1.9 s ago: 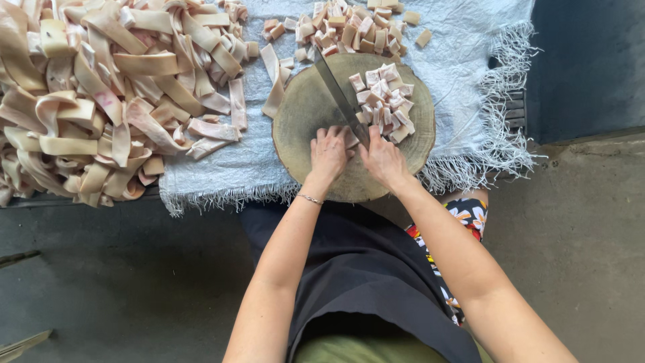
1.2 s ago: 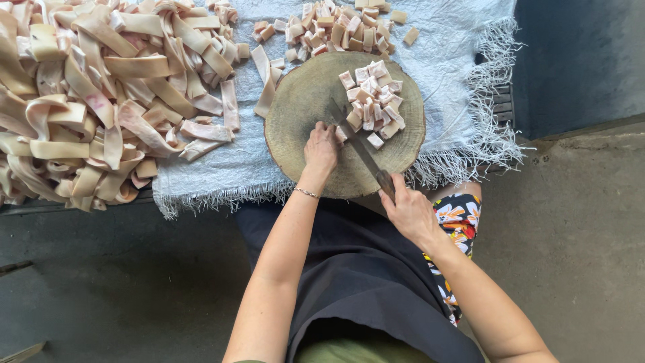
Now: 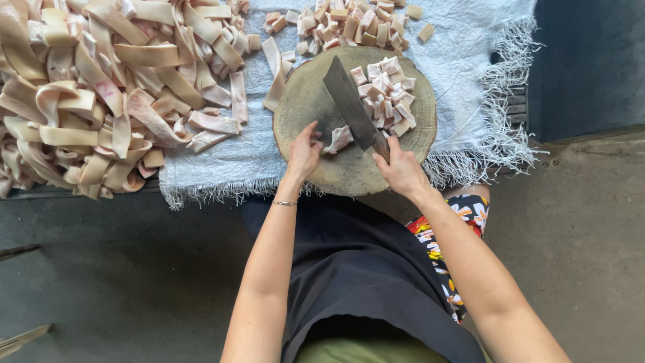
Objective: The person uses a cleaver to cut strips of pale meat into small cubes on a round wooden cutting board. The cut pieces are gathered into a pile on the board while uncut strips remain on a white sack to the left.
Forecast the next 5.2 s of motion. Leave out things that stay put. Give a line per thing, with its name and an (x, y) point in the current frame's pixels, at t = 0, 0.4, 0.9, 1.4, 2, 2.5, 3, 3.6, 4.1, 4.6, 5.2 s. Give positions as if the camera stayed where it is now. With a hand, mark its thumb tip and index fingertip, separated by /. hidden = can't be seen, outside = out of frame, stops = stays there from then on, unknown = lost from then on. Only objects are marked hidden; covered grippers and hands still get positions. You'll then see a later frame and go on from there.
cleaver: (355, 111) (367, 146) (362, 148) (343, 113) (372, 111) (438, 106) (416, 41) (410, 36) (386, 114) (388, 110) (394, 115)
bunch of meat cubes: (386, 96) (386, 96) (386, 96) (386, 96) (386, 96) (407, 92) (400, 6) hidden hidden hidden hidden
long pale meat strip: (275, 74) (275, 74) (275, 74) (275, 74) (275, 74) (275, 74) (275, 74) (280, 72) (270, 71) (322, 126) (327, 138)
left hand: (321, 145)/(316, 121) (343, 138)/(340, 130) (339, 133)/(344, 132) (348, 145)/(346, 140) (335, 136)/(335, 126) (400, 150)/(368, 107) (385, 78)/(363, 37) (275, 56)/(270, 43) (272, 91)/(265, 90) (312, 145)/(330, 133) (343, 142)/(338, 119)
right hand: (375, 155)/(387, 138) (384, 188)/(394, 171) (380, 197)/(390, 179) (364, 162)/(376, 146) (387, 158)/(396, 150) (428, 158)/(445, 145) (403, 93)/(419, 82) (409, 93)/(419, 85) (395, 159)/(406, 145) (396, 157)/(408, 143) (405, 163)/(417, 149)

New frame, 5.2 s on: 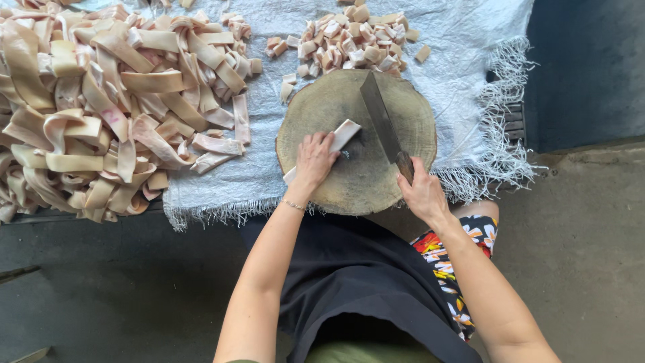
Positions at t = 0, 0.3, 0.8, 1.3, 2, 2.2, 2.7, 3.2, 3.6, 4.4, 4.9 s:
cleaver: (386, 128) (392, 135) (390, 154) (379, 123) (382, 111) (381, 127) (377, 142) (355, 96) (367, 115) (357, 129) (360, 115)
long pale meat strip: (322, 151) (333, 148) (339, 148) (339, 155) (337, 145) (339, 145) (330, 151) (329, 152) (326, 143) (324, 153) (330, 146)
left hand: (338, 155)/(333, 133) (356, 149)/(356, 130) (369, 138)/(369, 127) (369, 140)/(371, 134) (359, 147)/(354, 127) (360, 143)/(354, 126) (355, 136)/(358, 130) (359, 144)/(358, 127) (344, 143)/(340, 125) (345, 139)/(346, 135) (331, 161)/(320, 133)
right hand: (399, 174)/(410, 160) (404, 181)/(415, 166) (403, 198)/(413, 183) (393, 172)/(405, 158) (394, 158)/(405, 145) (396, 176)/(407, 160) (393, 188)/(404, 173) (372, 143)/(386, 122) (382, 166)/(394, 152) (378, 176)/(387, 159) (379, 161)/(389, 149)

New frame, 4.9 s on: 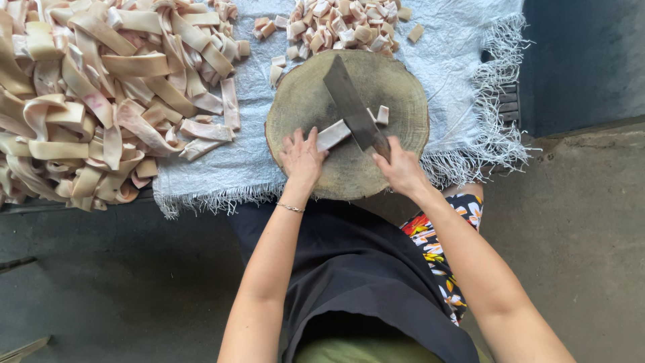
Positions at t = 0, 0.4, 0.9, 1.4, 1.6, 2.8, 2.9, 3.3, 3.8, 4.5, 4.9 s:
cleaver: (356, 109) (376, 125) (367, 141) (344, 96) (346, 89) (333, 101) (332, 95) (363, 124) (369, 145) (342, 93) (358, 113)
long pale meat strip: (326, 140) (339, 130) (329, 135) (331, 143) (330, 136) (327, 139) (326, 138) (324, 137) (337, 131) (337, 133) (330, 133)
left hand: (327, 156)/(315, 127) (340, 141)/(333, 122) (345, 122)/(345, 121) (350, 135)/(349, 122) (347, 142)/(340, 113) (339, 140)/(338, 127) (340, 139)/(339, 123) (326, 148)/(320, 124) (341, 126)/(343, 116) (345, 136)/(344, 122) (331, 147)/(324, 115)
right hand: (375, 156)/(386, 143) (392, 174)/(402, 160) (387, 187)/(397, 169) (364, 143)/(375, 126) (367, 139)/(379, 123) (355, 150)/(365, 134) (353, 143)/(363, 128) (381, 167)/(392, 156) (386, 189)/(398, 173) (362, 142)/(374, 127) (376, 159)/(387, 145)

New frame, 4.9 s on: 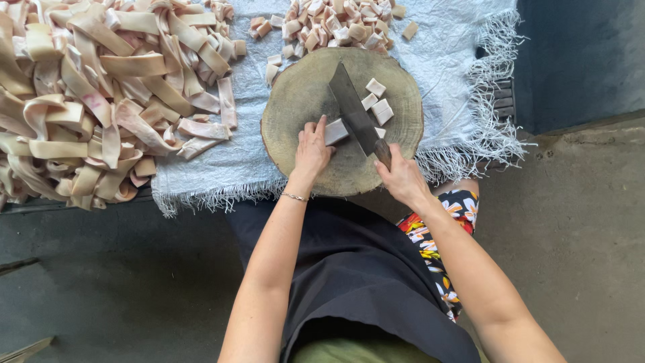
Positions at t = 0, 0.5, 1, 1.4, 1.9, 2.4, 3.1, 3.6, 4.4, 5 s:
cleaver: (358, 116) (361, 150) (342, 116) (330, 84) (351, 126) (347, 147) (336, 92) (330, 132) (354, 113) (360, 119)
flat pink meat strip: (227, 103) (227, 103) (227, 103) (227, 103) (227, 103) (227, 103) (227, 103) (227, 103) (233, 106) (324, 133)
left hand: (331, 150)/(323, 118) (334, 123)/(336, 122) (338, 131)/(340, 124) (340, 140)/(335, 125) (334, 144)/(325, 120) (327, 131)/(333, 125) (337, 142)/(328, 125) (277, 131)/(274, 118) (245, 119)/(237, 117) (311, 139)/(311, 127)
right hand: (377, 162)/(388, 148) (379, 196)/(390, 178) (364, 166)/(375, 152) (351, 136)/(363, 122) (370, 177)/(380, 162) (365, 195)/(375, 179) (355, 135)/(367, 123) (355, 175)/(364, 160) (367, 160)/(381, 145) (375, 167)/(389, 153)

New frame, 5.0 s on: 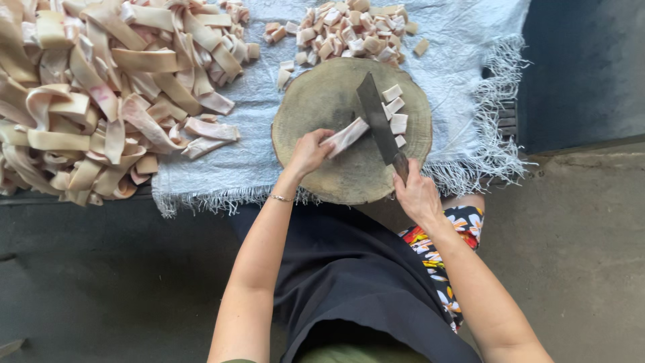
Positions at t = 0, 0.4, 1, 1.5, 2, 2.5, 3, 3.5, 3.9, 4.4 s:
cleaver: (381, 126) (380, 134) (368, 140) (362, 106) (368, 153) (349, 117) (373, 128) (369, 148) (353, 113) (367, 131)
left hand: (330, 143)/(330, 130) (353, 142)/(348, 127) (353, 137)/(356, 132) (353, 151)/(347, 124) (341, 137)/(343, 133) (346, 143)/(347, 136) (343, 148)/(340, 130) (343, 133)/(346, 131) (350, 143)/(350, 135) (334, 157)/(323, 123)
right hand: (393, 173)/(406, 160) (393, 182)/(404, 168) (387, 184)/(398, 169) (377, 151)/(389, 137) (388, 199)/(398, 181) (370, 165)/(380, 150) (389, 171)/(399, 158) (389, 193)/(399, 177) (372, 162)/(384, 147) (386, 173)/(396, 160)

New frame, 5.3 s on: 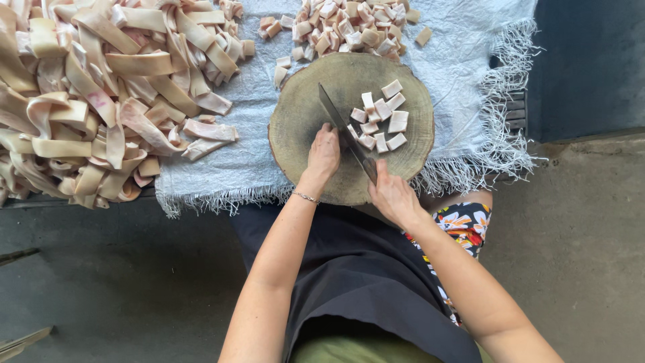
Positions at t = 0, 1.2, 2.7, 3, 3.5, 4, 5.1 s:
cleaver: (348, 134) (362, 130) (366, 127) (365, 127) (363, 125) (366, 129) (366, 150)
pale meat strip: (211, 130) (202, 134) (223, 141) (228, 153) (214, 126) (346, 156) (342, 137)
tapered pale meat strip: (203, 147) (203, 147) (243, 170) stops
left hand: (334, 135)/(336, 131) (218, 150)/(209, 127) (231, 128)/(231, 126) (233, 153)/(230, 144) (226, 127)/(214, 127) (293, 116)/(299, 118) (339, 145)/(335, 133)
right hand: (371, 182)/(380, 165) (379, 177)/(391, 163) (380, 175)/(392, 161) (378, 174)/(391, 161) (379, 174)/(393, 159) (381, 178)/(395, 163) (385, 195)/(397, 179)

